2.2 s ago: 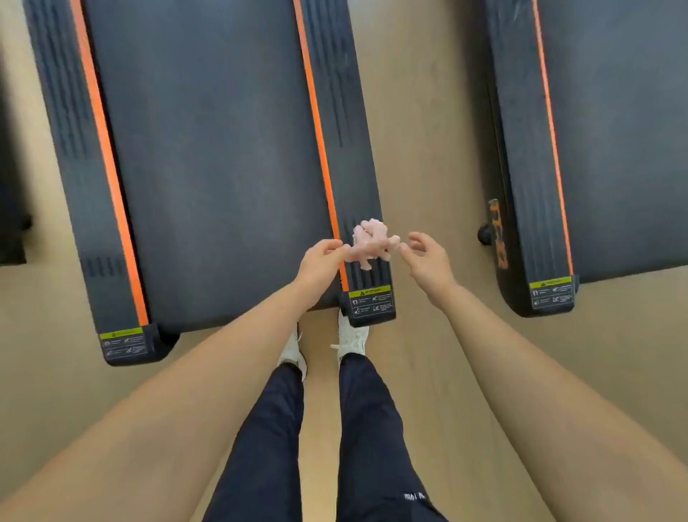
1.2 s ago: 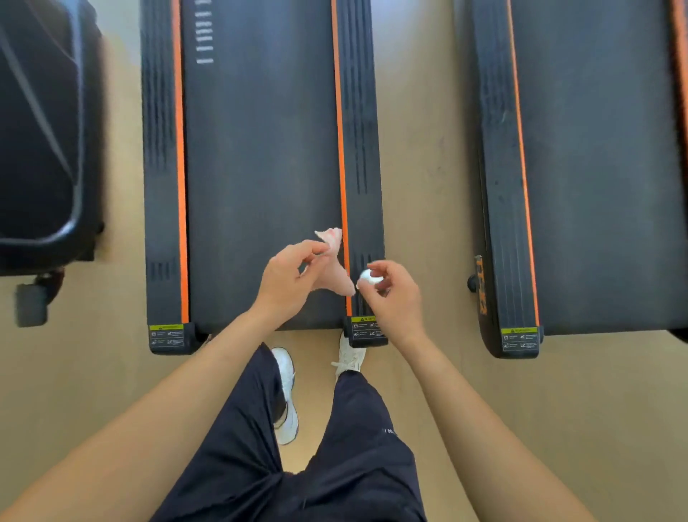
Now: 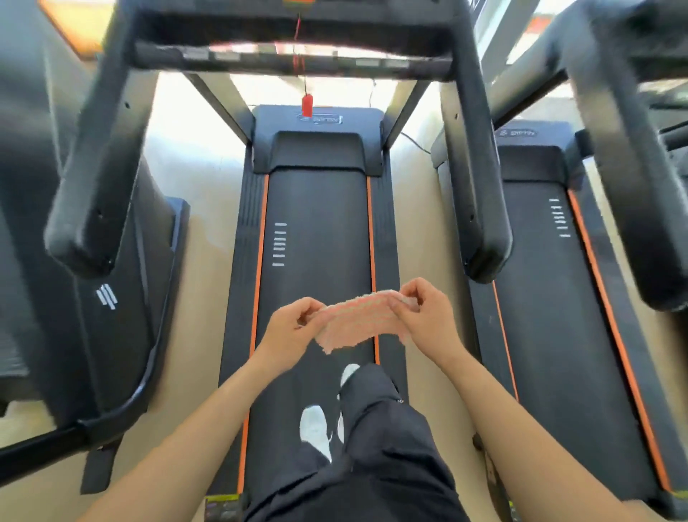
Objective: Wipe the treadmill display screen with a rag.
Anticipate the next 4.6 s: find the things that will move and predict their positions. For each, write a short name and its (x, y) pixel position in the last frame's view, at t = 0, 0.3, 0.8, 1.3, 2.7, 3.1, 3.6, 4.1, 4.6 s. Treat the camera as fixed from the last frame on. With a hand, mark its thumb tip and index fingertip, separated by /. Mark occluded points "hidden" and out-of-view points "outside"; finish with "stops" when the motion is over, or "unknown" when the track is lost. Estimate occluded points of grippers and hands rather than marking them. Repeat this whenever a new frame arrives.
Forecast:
pink rag: (360, 320) (375, 194) outside outside outside outside outside outside outside
left hand: (328, 315)/(329, 322) (340, 175)/(342, 179) outside outside outside outside outside outside outside
right hand: (391, 299)/(401, 305) (409, 188)/(408, 191) outside outside outside outside outside stops

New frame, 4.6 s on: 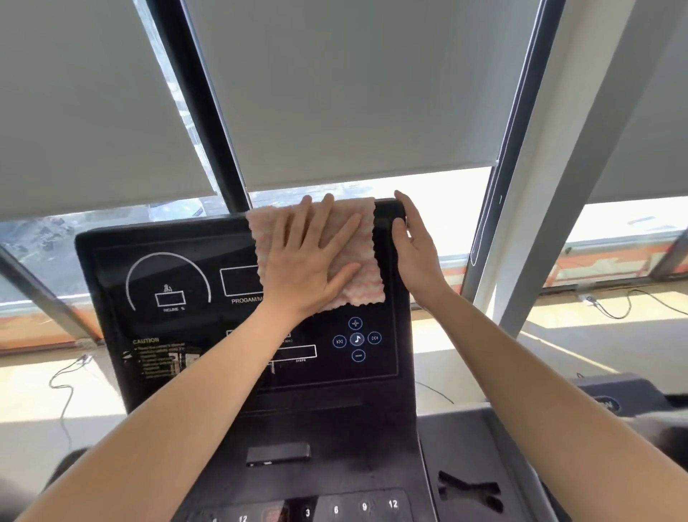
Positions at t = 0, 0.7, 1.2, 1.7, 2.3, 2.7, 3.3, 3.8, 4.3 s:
pink rag: (320, 254) (306, 357) (280, 296) (258, 244) (244, 268) (254, 339) (214, 299) (177, 256) (203, 349)
left hand: (356, 259)/(350, 212) (351, 372)/(312, 328) (327, 311)/(299, 263) (286, 236)/(268, 204) (284, 269)/(248, 231) (290, 326)/(242, 310) (256, 291)/(204, 265) (208, 223)/(173, 196) (235, 332)/(194, 326)
right hand: (399, 220)/(397, 193) (397, 222)/(401, 198) (387, 217)/(380, 195) (330, 205)/(324, 205) (316, 213)/(308, 198) (318, 212)/(313, 199) (308, 217)/(308, 203) (249, 219)/(234, 206) (245, 220)/(236, 206)

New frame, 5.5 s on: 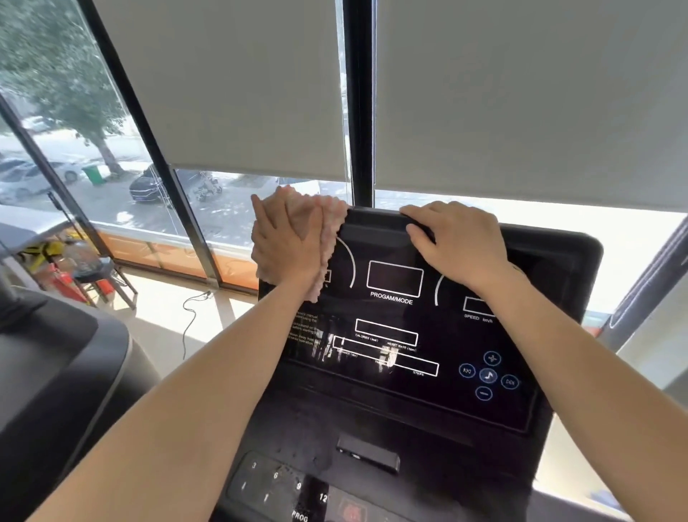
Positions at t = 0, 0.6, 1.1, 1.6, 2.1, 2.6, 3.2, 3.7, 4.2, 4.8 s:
pink rag: (302, 237) (288, 337) (306, 388) (370, 412) (448, 445) (480, 442) (466, 474) (409, 485) outside outside
left hand: (316, 205)/(272, 189) (290, 310)/(253, 306) (311, 371)/(275, 372) (381, 392)/(336, 394) (476, 436)/(422, 411) (514, 478)/(512, 423) (487, 507)/(512, 468) (435, 509)/(435, 453) outside/(517, 499) outside/(461, 512)
right hand: (412, 223)/(404, 208) (412, 222)/(405, 206) (414, 227)/(409, 200) (519, 272)/(531, 229) (532, 337)/(557, 293) (557, 402)/(562, 370) (549, 416)/(547, 392) (551, 422)/(547, 397) (547, 458)/(549, 424) outside/(517, 519)

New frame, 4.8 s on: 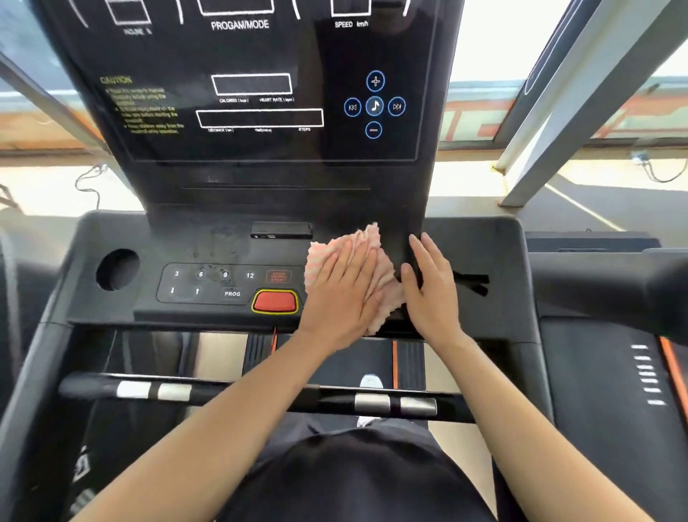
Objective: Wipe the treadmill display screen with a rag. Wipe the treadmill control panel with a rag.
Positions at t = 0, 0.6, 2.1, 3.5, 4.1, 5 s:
pink rag: (354, 276) (250, 284) (182, 235) (376, 264) (264, 274) (132, 435)
left hand: (377, 286)/(369, 246) (268, 291)/(260, 254) (118, 271)/(108, 256) (141, 295)/(137, 272) (143, 307)/(143, 283) (103, 413)/(132, 383)
right hand: (406, 265)/(414, 236) (358, 286)/(373, 262) (157, 258)/(150, 228) (357, 273)/(366, 239) (236, 283)/(259, 253) (121, 411)/(142, 411)

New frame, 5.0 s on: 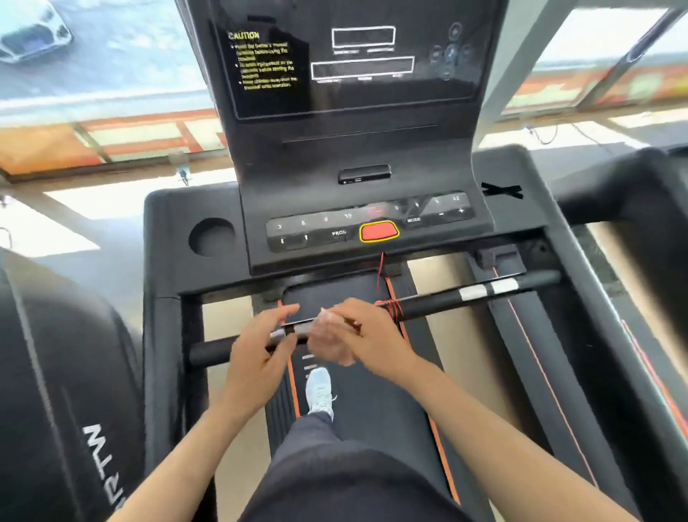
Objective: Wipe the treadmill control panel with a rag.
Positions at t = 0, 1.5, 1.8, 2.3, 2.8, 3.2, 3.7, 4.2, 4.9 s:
pink rag: (331, 338) outside outside outside outside outside outside outside outside
left hand: (289, 335)/(297, 310) outside outside outside outside outside outside outside outside
right hand: (324, 314)/(323, 324) outside outside outside outside outside outside outside outside

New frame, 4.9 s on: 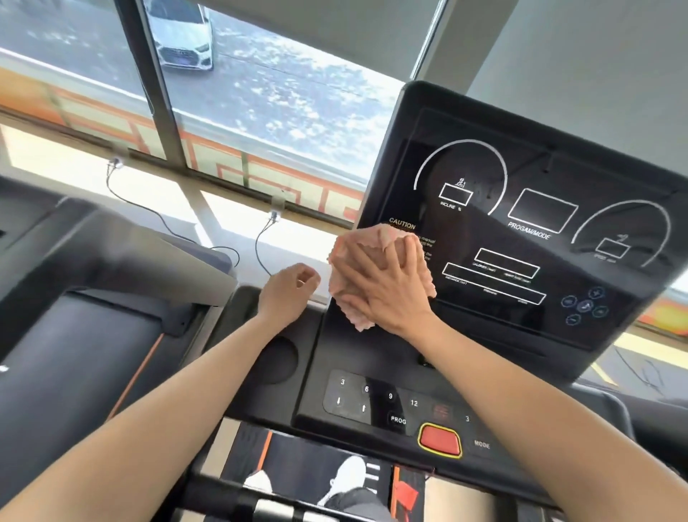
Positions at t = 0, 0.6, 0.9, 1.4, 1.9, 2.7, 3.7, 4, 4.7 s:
pink rag: (380, 271) (403, 214) (427, 164) (471, 147) (441, 250) (492, 189) (493, 282) (527, 265) (624, 229)
left hand: (317, 276)/(316, 281) (311, 312)/(309, 303) (311, 313)/(309, 302) (319, 293)/(320, 288) (356, 221)/(359, 220) (354, 223)/(356, 236) (354, 232)/(359, 246) (356, 231)/(361, 248) (344, 238)/(353, 246)
right hand: (344, 294)/(339, 254) (361, 236)/(364, 185) (379, 182)/(393, 125) (429, 155)/(454, 100) (407, 264)/(423, 219) (452, 197)/(485, 151) (455, 274)/(488, 257) (481, 248)/(538, 244) (593, 199)/(669, 190)

